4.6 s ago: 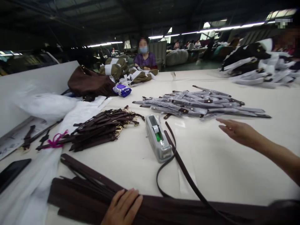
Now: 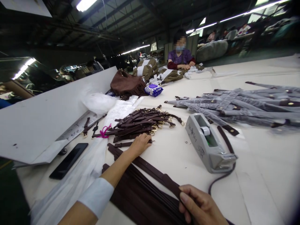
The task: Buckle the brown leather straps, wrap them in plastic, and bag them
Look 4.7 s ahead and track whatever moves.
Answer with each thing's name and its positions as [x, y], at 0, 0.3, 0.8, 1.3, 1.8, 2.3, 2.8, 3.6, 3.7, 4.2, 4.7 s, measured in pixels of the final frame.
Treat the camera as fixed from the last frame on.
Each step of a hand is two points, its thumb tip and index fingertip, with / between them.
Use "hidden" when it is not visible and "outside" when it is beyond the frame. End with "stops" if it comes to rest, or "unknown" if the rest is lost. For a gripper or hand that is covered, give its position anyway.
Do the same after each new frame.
short brown strap with gold buckle: [129, 144] [141, 149] hidden hidden hidden hidden outside hidden outside outside outside
left hand: [150, 144]/[152, 141] [155, 143]/[157, 138] unknown

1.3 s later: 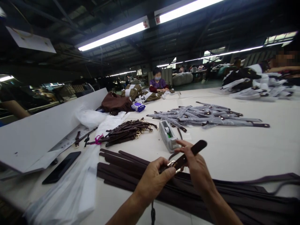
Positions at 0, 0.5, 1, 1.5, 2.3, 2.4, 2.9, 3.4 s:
long brown leather strap: [182, 161] [185, 164] [188, 162] [190, 168] [194, 172] [191, 177] [195, 162] [183, 168]
short brown strap with gold buckle: [156, 184] [154, 194] [152, 192] [152, 193] [157, 195] [155, 197] [159, 159] [169, 154]
left hand: [176, 167]/[172, 171] [175, 169]/[172, 174] [175, 169]/[171, 174] [179, 173]/[174, 175] [185, 175]/[179, 175] [184, 176]/[179, 177] [171, 167]/[169, 168] [170, 176]/[175, 182]
right hand: [184, 147]/[175, 145] [193, 157]/[185, 157] [194, 157]/[193, 155] [193, 166]/[190, 161] [198, 169]/[196, 166] [193, 173]/[191, 169] [183, 163]/[183, 162] [182, 164]/[181, 164]

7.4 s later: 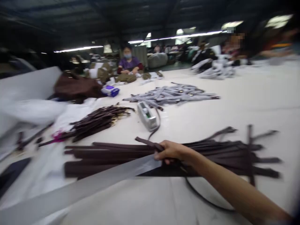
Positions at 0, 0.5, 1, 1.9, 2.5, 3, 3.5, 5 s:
long brown leather strap: [204, 199] [223, 190] [243, 180] [200, 185] [203, 164] [203, 167] hidden hidden
short brown strap with gold buckle: [155, 146] [168, 139] [182, 133] [165, 139] [170, 166] [170, 167] [171, 169] [148, 195]
translucent plastic sleeve: [89, 186] [124, 166] [151, 151] [125, 204] [130, 210] [132, 211] [146, 206] [143, 208]

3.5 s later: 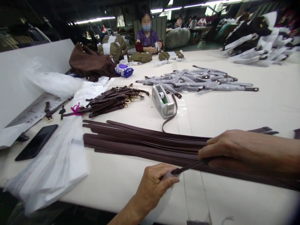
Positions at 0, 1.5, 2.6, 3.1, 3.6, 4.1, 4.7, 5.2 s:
long brown leather strap: hidden hidden [230, 139] [221, 149] [215, 165] [185, 173] [139, 197] [182, 213]
short brown strap with gold buckle: [199, 163] [170, 183] [164, 190] [169, 189] [160, 192] hidden hidden hidden
translucent plastic sleeve: [164, 191] [163, 193] [157, 189] [159, 191] [159, 192] outside [134, 203] [134, 201]
left hand: [180, 178]/[182, 173] [163, 186]/[167, 185] [164, 188]/[160, 196] [163, 189]/[161, 195] [164, 194]/[159, 197] [155, 211]/[150, 208] outside/[146, 180] [144, 205]/[140, 201]
right hand: [209, 160]/[211, 167] [182, 182]/[176, 186] [184, 201]/[170, 195] [186, 184]/[181, 192] [170, 188]/[173, 192] [148, 210]/[150, 207] [143, 195]/[154, 197] [139, 198]/[145, 201]

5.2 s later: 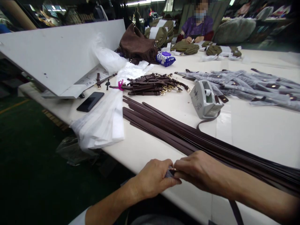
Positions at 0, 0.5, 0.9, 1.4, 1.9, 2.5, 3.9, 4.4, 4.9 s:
long brown leather strap: [233, 206] [206, 175] [202, 164] [194, 158] [159, 165] [141, 150] [124, 146] [126, 138] [123, 159]
translucent plastic sleeve: [169, 174] [156, 162] [137, 152] [138, 167] [126, 169] [125, 156] [118, 165] [125, 170] [124, 176]
left hand: [179, 182]/[174, 177] [170, 169]/[165, 160] [151, 156]/[149, 149] [146, 186]/[149, 167] [143, 182]/[145, 163] [131, 164]/[134, 148] [121, 124]/[122, 115] [110, 129]/[126, 126] [113, 142]/[117, 147]
right hand: [179, 174]/[184, 179] [178, 157]/[177, 159] [175, 156]/[172, 159] [163, 162]/[166, 169] [152, 167]/[157, 173] [164, 162]/[166, 168] [123, 152]/[121, 144] [122, 143]/[122, 150] [113, 159]/[126, 157]

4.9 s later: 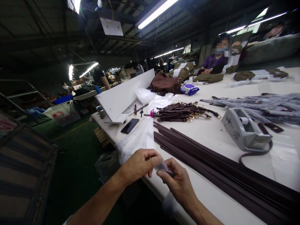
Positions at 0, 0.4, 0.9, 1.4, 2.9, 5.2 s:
long brown leather strap: [166, 173] [158, 180] [155, 177] [176, 171] [188, 139] [175, 187]
translucent plastic sleeve: [168, 187] [155, 180] [154, 177] [176, 171] [191, 139] [175, 187]
left hand: [162, 157]/[161, 162] [149, 148]/[146, 156] [136, 166]/[141, 176] [144, 167]/[144, 169] [148, 154]/[138, 156] [176, 140]/[177, 147]
right hand: [159, 171]/[165, 174] [153, 189]/[160, 187] [150, 180]/[148, 184] unknown

